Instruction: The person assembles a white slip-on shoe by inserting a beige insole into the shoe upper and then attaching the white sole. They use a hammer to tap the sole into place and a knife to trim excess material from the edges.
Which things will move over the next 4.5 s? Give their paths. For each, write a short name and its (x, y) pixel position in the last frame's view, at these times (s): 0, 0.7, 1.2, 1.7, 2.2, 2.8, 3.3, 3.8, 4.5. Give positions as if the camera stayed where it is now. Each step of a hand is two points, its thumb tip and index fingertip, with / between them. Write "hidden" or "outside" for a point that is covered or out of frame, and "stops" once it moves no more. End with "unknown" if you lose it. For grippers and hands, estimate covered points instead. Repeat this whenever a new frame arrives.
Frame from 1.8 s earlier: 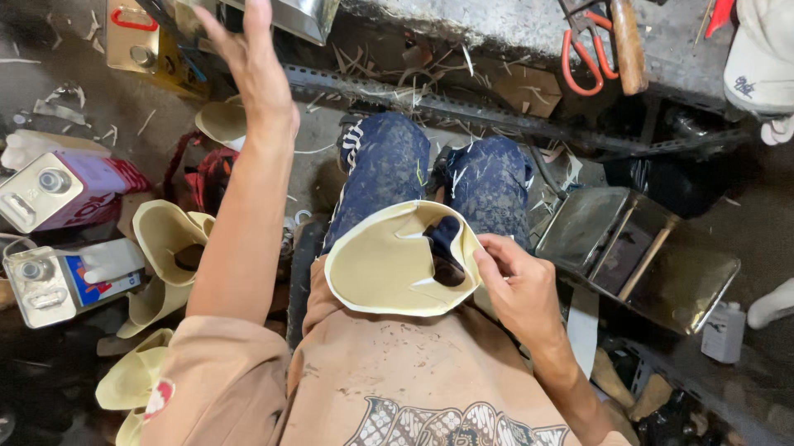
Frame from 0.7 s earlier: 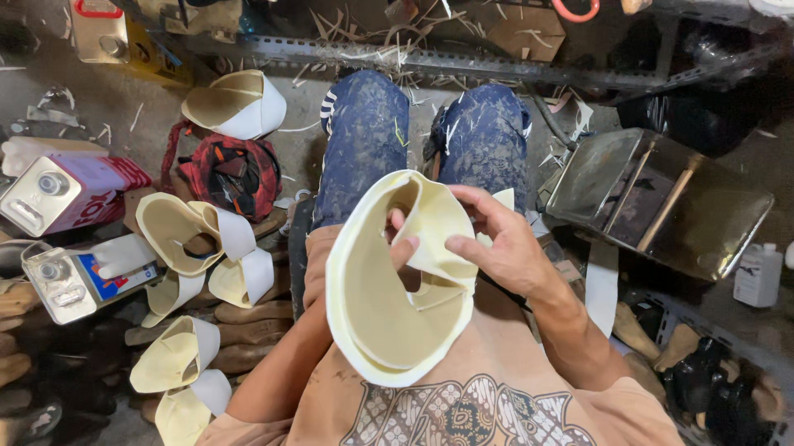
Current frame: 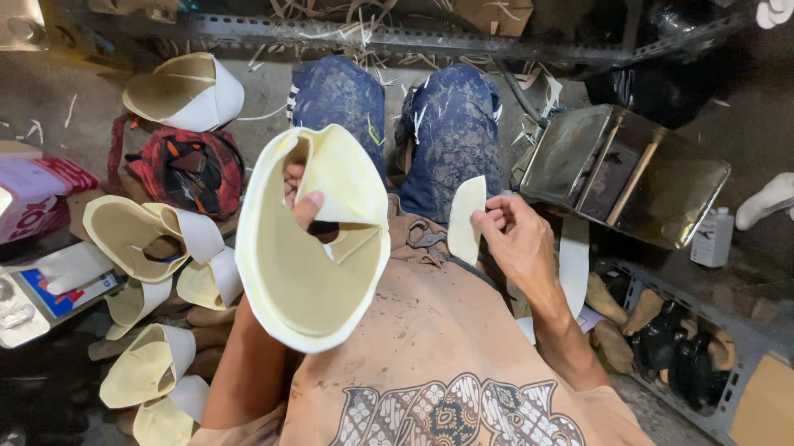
white slip-on shoe upper: (313, 238) (336, 214) (336, 211) (342, 213) (361, 243) (399, 286) (392, 313) (399, 300) (412, 273)
cream heel stiffener piece: (466, 221) (366, 170) (354, 170) (348, 172) (379, 202) (405, 222) (413, 244) (405, 220) hidden
left hand: (331, 174)/(315, 152) (333, 194)/(323, 170) (334, 197)/(326, 167) (331, 195)/(325, 164) (357, 221)/(350, 184) (378, 232)/(363, 197) (368, 241)/(360, 205) (376, 235)/(351, 192) (345, 211)/(349, 198)
right hand: (478, 222)/(490, 217) (385, 160)/(393, 151) (370, 157)/(373, 148) (366, 150)/(369, 144) (367, 181)/(361, 137) (389, 223)/(395, 220) (406, 232)/(415, 228) (406, 225)/(399, 164) (394, 255)/(394, 210)

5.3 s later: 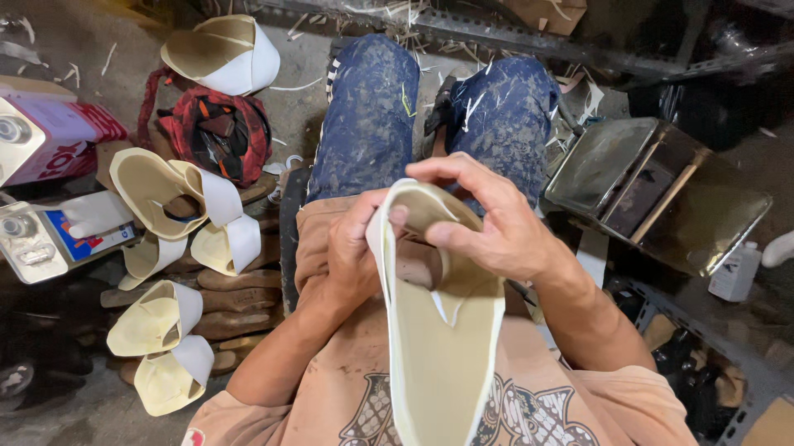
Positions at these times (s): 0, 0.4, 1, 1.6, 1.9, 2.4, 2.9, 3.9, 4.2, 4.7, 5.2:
white slip-on shoe upper: (440, 310) (438, 305) (424, 304) (414, 231) stops
cream toe stiffener piece: hidden hidden hidden hidden hidden hidden hidden (468, 53) (490, 120) (630, 145) (511, 210)
shiny rectangular metal tin: hidden hidden hidden outside outside (188, 49) (430, 108) (432, 80) stops
green noodle wrapper: hidden hidden hidden outside outside (315, 10) (469, 145) (422, 27) (472, 63) (412, 23) (501, 97)
left hand: (402, 215)/(406, 210) (385, 204)/(395, 208) (388, 199)/(395, 199) outside outside (51, 15)/outside (514, 50)/outside (426, 75)/(431, 94) (442, 113)/(455, 153) (390, 84)/(407, 119) (513, 203)/(576, 129)
right hand: (422, 238)/(414, 176) (428, 227)/(428, 174) (444, 218)/(437, 211) (545, 195)/(560, 160) (568, 176)/(570, 151) (574, 165)/(575, 142) (585, 175)/(549, 143) (507, 160)/(527, 121) (498, 101)/(538, 97) (644, 165)/(670, 156) (557, 231)/(564, 216)

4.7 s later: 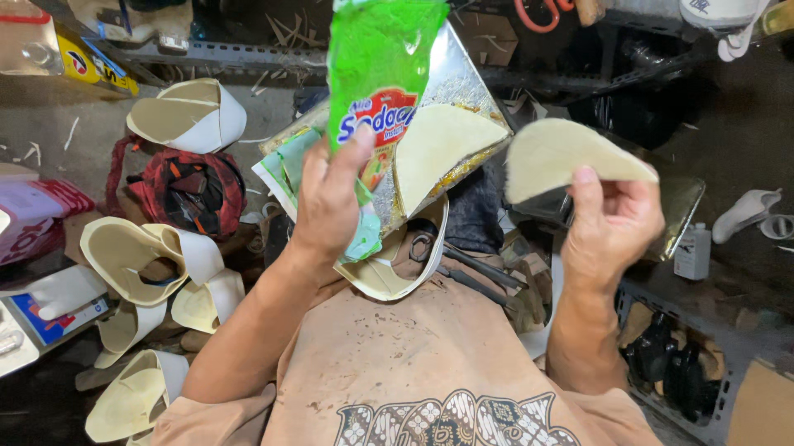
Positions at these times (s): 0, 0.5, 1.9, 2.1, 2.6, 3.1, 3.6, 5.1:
white slip-on shoe upper: (397, 263) (397, 263) (403, 169) (389, 208) (458, 262) (449, 252) (453, 207) (483, 213)
cream toe stiffener piece: (573, 159) (485, 227) hidden (496, 212) (496, 212) (496, 212) (496, 212) (508, 185)
green noodle wrapper: (378, 87) (467, 132) hidden hidden hidden hidden hidden hidden
left hand: (366, 136)/(383, 162) (485, 221)/(526, 152) (235, 74)/(247, 67) (317, 154)/(331, 153) (450, 213)/(449, 228) (430, 195)/(434, 205) (411, 220)/(417, 199) (441, 225)/(452, 212)
right hand: (587, 174)/(606, 164) (528, 240)/(532, 226) (481, 208)/(474, 192) (470, 226)/(462, 209) (469, 221)/(468, 219) (470, 236)/(475, 228) (446, 273)/(436, 267) (539, 194)/(550, 185)

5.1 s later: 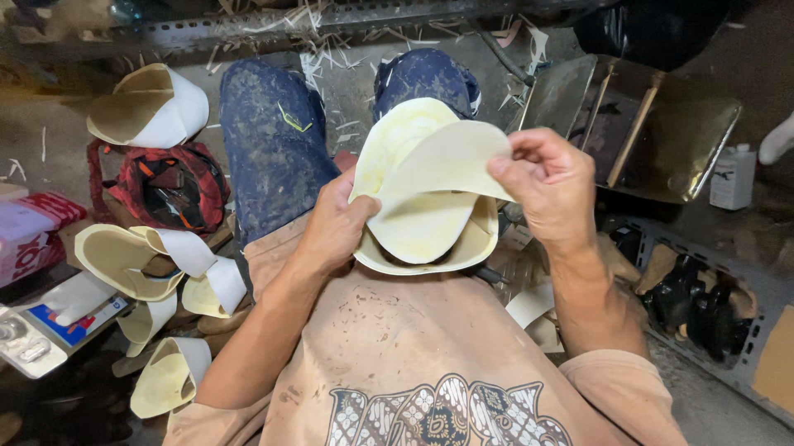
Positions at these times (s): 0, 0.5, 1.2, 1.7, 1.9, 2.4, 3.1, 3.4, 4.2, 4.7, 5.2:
white slip-on shoe upper: (422, 198) (424, 195) (425, 185) (425, 182) (422, 180) (427, 183) (428, 283) (433, 260) (551, 171) (548, 121) (352, 140)
cream toe stiffener piece: (449, 161) (416, 150) (420, 135) (429, 135) (424, 136) hidden hidden hidden hidden hidden hidden
wooden shoe last: hidden hidden hidden hidden hidden hidden hidden hidden hidden (266, 106) (413, 148)
left hand: (381, 215)/(395, 196) (385, 210)/(397, 192) (395, 168)/(390, 187) (399, 171)/(400, 189) (390, 162)/(395, 183) (408, 181)/(404, 187) (395, 261)/(417, 253) (290, 350)/(364, 283) unknown
right hand: (488, 166)/(503, 152) (460, 158)/(465, 146) (474, 149)/(497, 136) (455, 227)/(456, 218) (452, 187)/(462, 175) (452, 168)/(480, 109) (479, 262)/(438, 218) (537, 204)/(425, 176) (597, 199)/(539, 171) (612, 207)/(559, 153) (440, 208)/(452, 111)

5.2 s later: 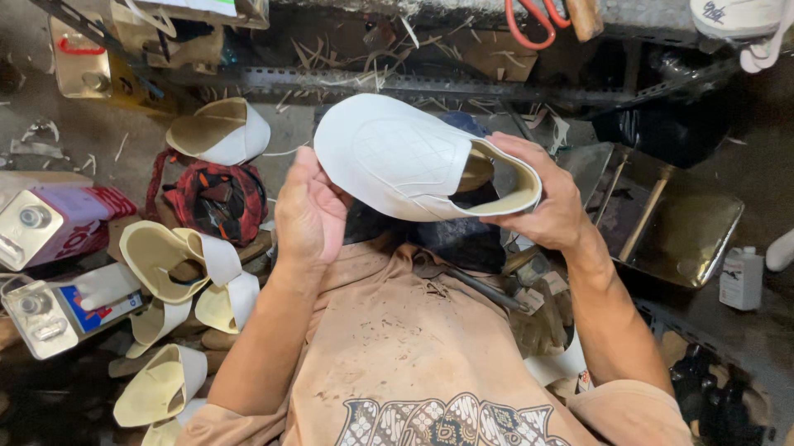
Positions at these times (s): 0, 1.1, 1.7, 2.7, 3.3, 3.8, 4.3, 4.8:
white slip-on shoe upper: (416, 161) (392, 161) (384, 158) (391, 163) (391, 165) (361, 166) (321, 181) (350, 159)
wooden shoe last: (465, 173) (438, 163) (437, 163) (437, 174) (439, 168) (412, 185) (360, 216) (406, 181)
left hand: (299, 165)/(342, 146) (302, 167)/(304, 172) (309, 164)/(307, 166) (298, 174)/(302, 180) (302, 171)/(305, 178) (286, 143)/(287, 148) (280, 120)/(276, 121) (272, 146)/(274, 149)
right hand: (478, 229)/(501, 150) (454, 185)/(455, 149) (446, 185)/(450, 150) (454, 189)/(458, 151) (488, 165)/(462, 152) (424, 220)/(438, 181) (367, 255)/(384, 224) (424, 209)/(429, 174)

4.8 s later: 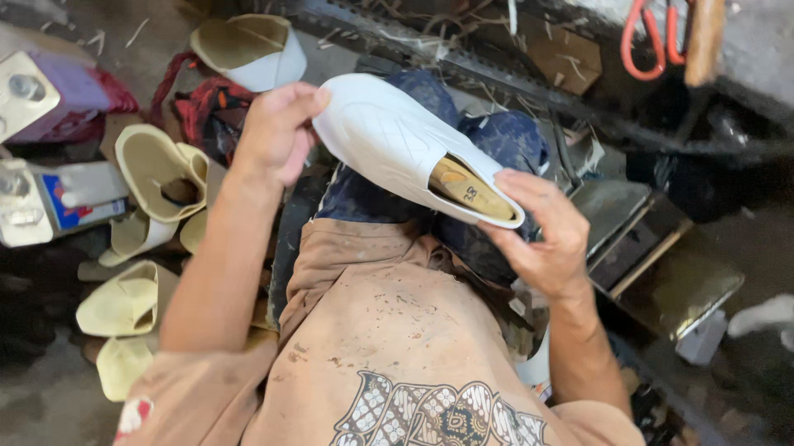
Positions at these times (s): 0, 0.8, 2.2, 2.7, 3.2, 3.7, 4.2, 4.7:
white slip-on shoe upper: (412, 149) (449, 165) (442, 158) (442, 160) (442, 160) (439, 161) (442, 162) (521, 200)
wooden shoe last: (464, 188) (499, 177) (499, 178) (500, 179) (504, 179) (506, 179) (521, 172) (531, 209)
left hand: (329, 107)/(327, 109) (343, 151)/(344, 157) (350, 145)/(349, 152) (351, 144)/(351, 153) (358, 146)/(355, 154) (359, 142)/(356, 152) (364, 152)/(360, 162) (443, 235)/(435, 220)
right hand: (480, 227)/(498, 194) (559, 187)/(548, 164) (521, 201)/(535, 175) (523, 202)/(537, 177) (525, 203)/(538, 176) (527, 202)/(539, 174) (489, 223)/(537, 174) (440, 236)/(459, 201)

